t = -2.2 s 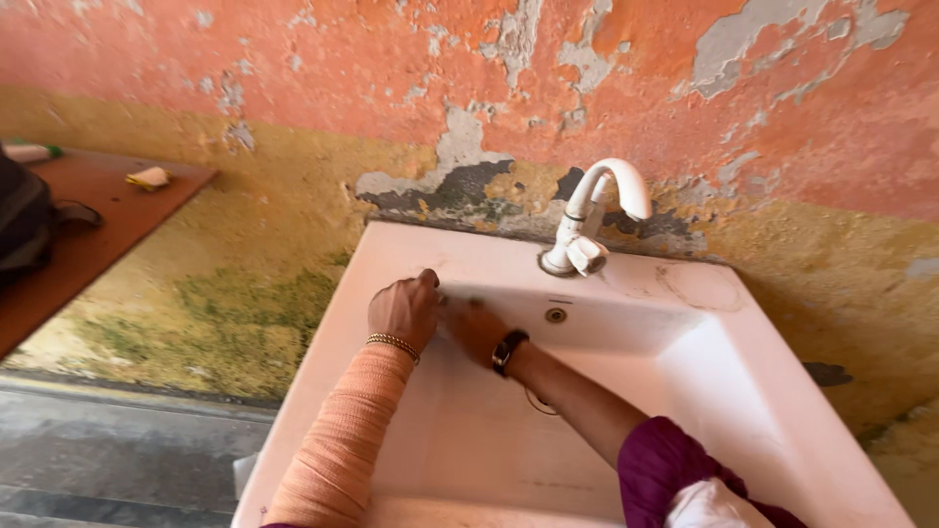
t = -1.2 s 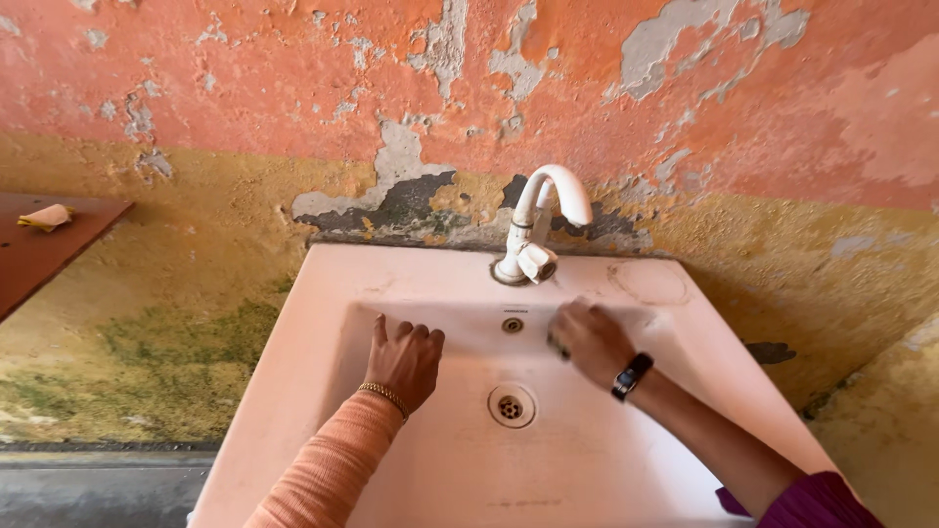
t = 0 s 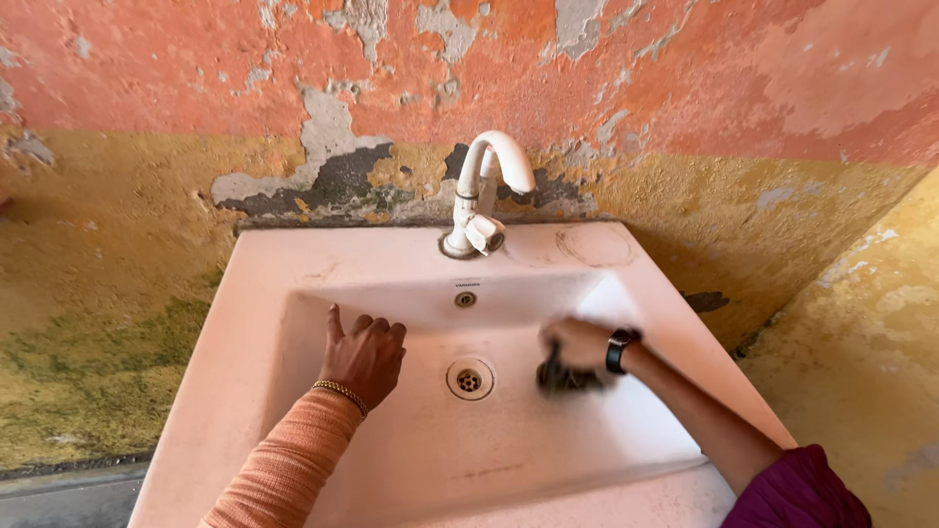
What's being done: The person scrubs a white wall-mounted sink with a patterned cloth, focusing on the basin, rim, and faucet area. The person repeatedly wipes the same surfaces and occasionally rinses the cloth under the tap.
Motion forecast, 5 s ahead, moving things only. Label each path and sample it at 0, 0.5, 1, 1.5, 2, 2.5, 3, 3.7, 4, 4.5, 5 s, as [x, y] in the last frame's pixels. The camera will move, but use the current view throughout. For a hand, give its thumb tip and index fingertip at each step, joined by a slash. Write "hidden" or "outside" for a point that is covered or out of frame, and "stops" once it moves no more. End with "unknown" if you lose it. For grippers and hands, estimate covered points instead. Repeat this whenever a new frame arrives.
dark green patterned cloth: [566, 375] [556, 434] [537, 427] [531, 474] [480, 400] [458, 341] [423, 362] [369, 393] [382, 484] [401, 327] [468, 306]
left hand: [398, 348]/[388, 345] [404, 352]/[396, 347] [405, 354]/[396, 352] [412, 360]/[401, 357] [401, 359]/[388, 355] [397, 356]/[386, 349] [372, 345]/[370, 341] [334, 325]/[345, 307] [321, 309]/[329, 297] [338, 319]/[341, 305] [347, 331]/[354, 291]
right hand: [567, 354]/[554, 350] [541, 404]/[539, 397] [546, 417]/[521, 396] [543, 471]/[525, 467] [486, 397]/[470, 397] [474, 347]/[456, 341] [392, 407]/[369, 404] [371, 392]/[355, 384] [398, 478]/[368, 485] [419, 342]/[405, 336] [483, 327]/[468, 319]

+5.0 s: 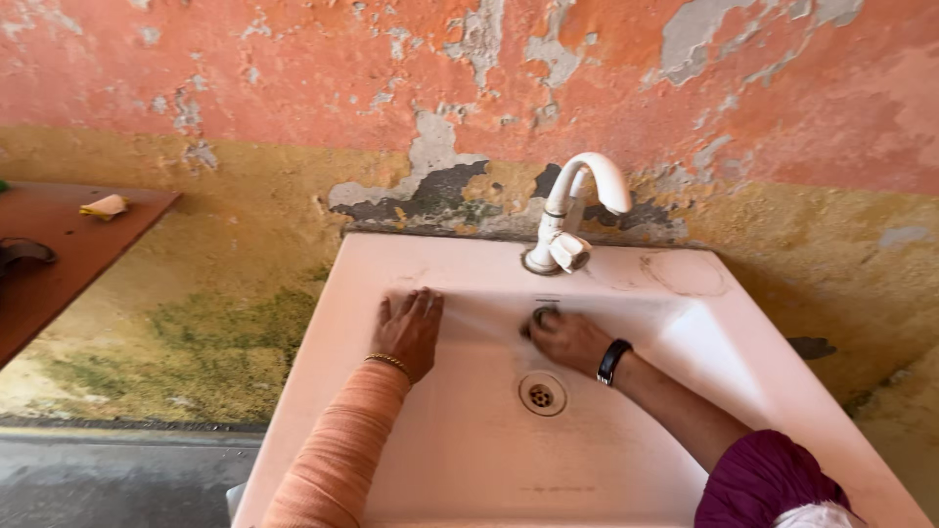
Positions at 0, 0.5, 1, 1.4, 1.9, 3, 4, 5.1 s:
dark green patterned cloth: [538, 320] [575, 337] [670, 303] [614, 309] [533, 316] [406, 270] [592, 265] [614, 182]
left hand: [425, 329]/[434, 293] [430, 336]/[441, 284] [432, 344]/[442, 285] [431, 337]/[437, 281] [407, 304]/[407, 265] [356, 270]/[361, 256] [437, 348]/[442, 297] [444, 347]/[451, 303]
right hand: [551, 341]/[538, 332] [586, 352]/[574, 346] [668, 329]/[666, 320] [672, 319]/[664, 310] [559, 339]/[541, 321] [431, 293]/[416, 293] [586, 246]/[583, 239] [595, 196]/[605, 162]

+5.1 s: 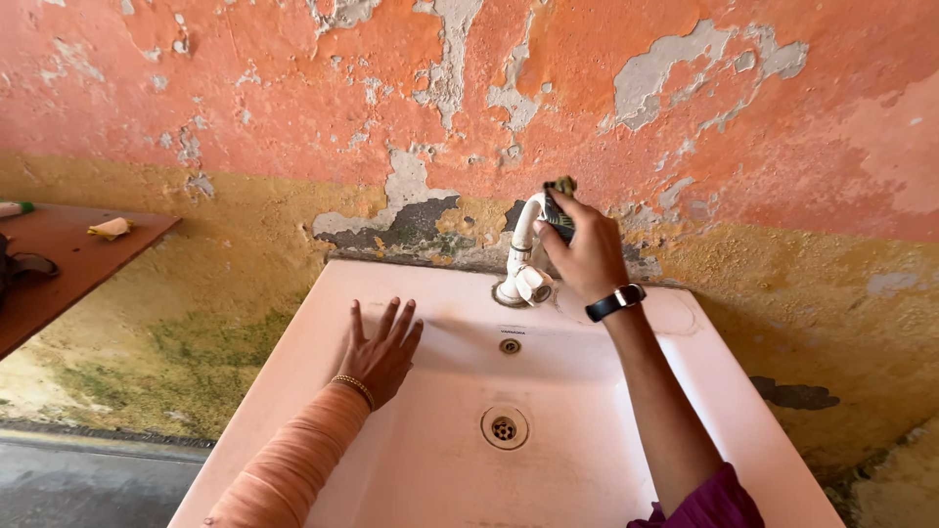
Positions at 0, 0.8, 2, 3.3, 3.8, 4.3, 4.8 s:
dark green patterned cloth: [559, 210] [604, 194] hidden [551, 214] [567, 182] [560, 244] [546, 242]
left hand: [408, 363]/[417, 320] [489, 188]/[490, 171] [542, 248]/[551, 223] [527, 209]/[534, 187] [536, 199]/[543, 177] [558, 225]/[561, 183] [540, 209]/[519, 222]
right hand: [540, 223]/[551, 191] [611, 195]/[604, 175] [510, 282]/[508, 262] [567, 242]/[546, 223] [571, 239]/[562, 198] [588, 211]/[583, 205] [584, 223]/[577, 201]

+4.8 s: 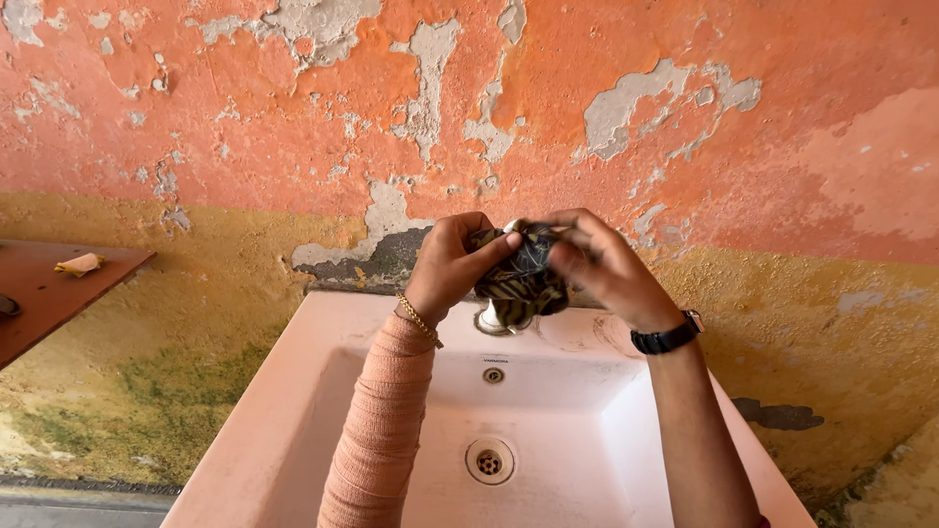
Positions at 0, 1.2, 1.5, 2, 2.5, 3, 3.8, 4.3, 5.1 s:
dark green patterned cloth: [522, 274] [506, 332] [537, 324] [551, 298] [549, 284] [527, 256] [551, 228] [518, 236] [496, 279]
left hand: [516, 242]/[496, 255] [543, 306]/[530, 260] [510, 296]/[505, 270] [524, 261]/[506, 259] [530, 250]/[513, 217] [505, 220]/[521, 224] [444, 199]/[459, 194] [379, 189]/[404, 180] [418, 203]/[439, 200]
right hand: [557, 255]/[550, 233] [542, 285]/[529, 260] [561, 287]/[551, 273] [574, 278]/[550, 261] [574, 262]/[564, 232] [554, 250]/[524, 207] [481, 220]/[491, 228] [489, 257]/[491, 257] [485, 309]/[461, 312]

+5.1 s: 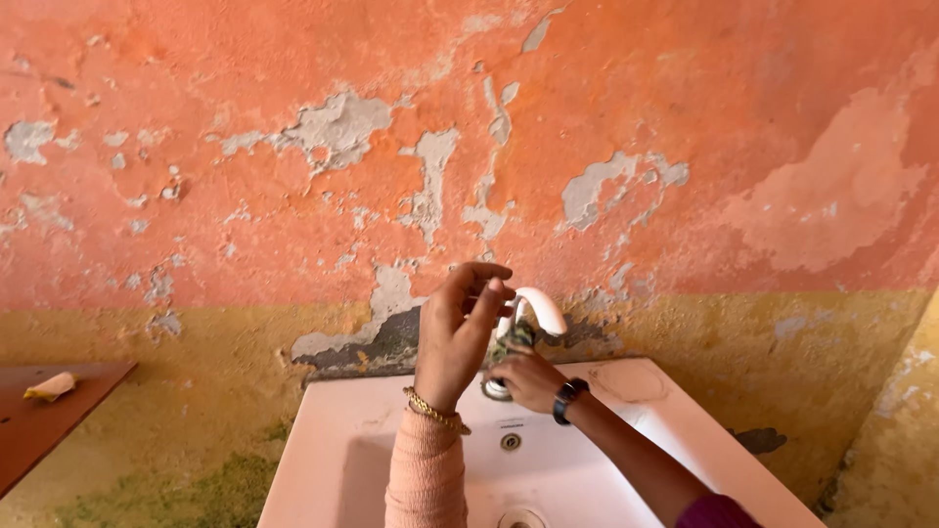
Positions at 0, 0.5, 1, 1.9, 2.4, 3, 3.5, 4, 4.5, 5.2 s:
dark green patterned cloth: [514, 345] [580, 343] [514, 335] [550, 363] [592, 329] [599, 360] [567, 407] [571, 376] [557, 362] [576, 395]
left hand: [496, 281]/[506, 278] [519, 283]/[524, 279] [522, 286]/[523, 284] [560, 298]/[560, 291] [542, 331]/[563, 314] [540, 332]/[556, 313] [546, 341]/[551, 316] [546, 335]/[541, 313] [516, 385]/[522, 371] [510, 380]/[522, 370]
right hand: [509, 375]/[485, 381] [582, 313]/[589, 311] [520, 321]/[525, 313] [543, 338]/[552, 334] [587, 307]/[582, 299] [575, 333]/[571, 325] [544, 364]/[542, 363] [559, 356]/[544, 355] [550, 350]/[542, 348] [557, 377]/[547, 370]

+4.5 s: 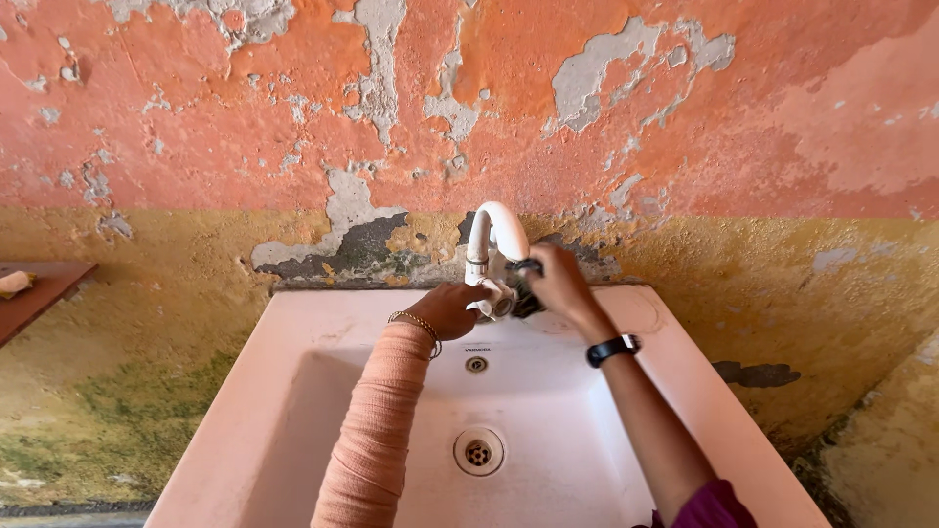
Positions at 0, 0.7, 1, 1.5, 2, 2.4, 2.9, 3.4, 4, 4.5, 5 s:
dark green patterned cloth: [527, 293] [547, 329] [518, 324] [521, 336] [512, 333] [527, 302] [523, 319] [515, 331] [526, 341] [530, 321] [525, 314]
left hand: [479, 314]/[490, 300] [470, 310]/[488, 299] [471, 310]/[489, 301] [462, 313]/[486, 300] [444, 282]/[444, 281] [452, 279]/[454, 279] [466, 278]/[466, 263] [466, 274]/[471, 259] [482, 293]/[479, 266] [480, 290]/[476, 272] [459, 294]/[478, 290]
right hand: [520, 280]/[512, 277] [528, 308]/[519, 299] [511, 302]/[505, 286] [516, 306]/[511, 293] [495, 302]/[491, 297] [467, 314]/[468, 308] [508, 283]/[503, 280] [486, 287]/[502, 301] [504, 323]/[500, 301] [516, 293]/[512, 290] [516, 292]/[510, 285]

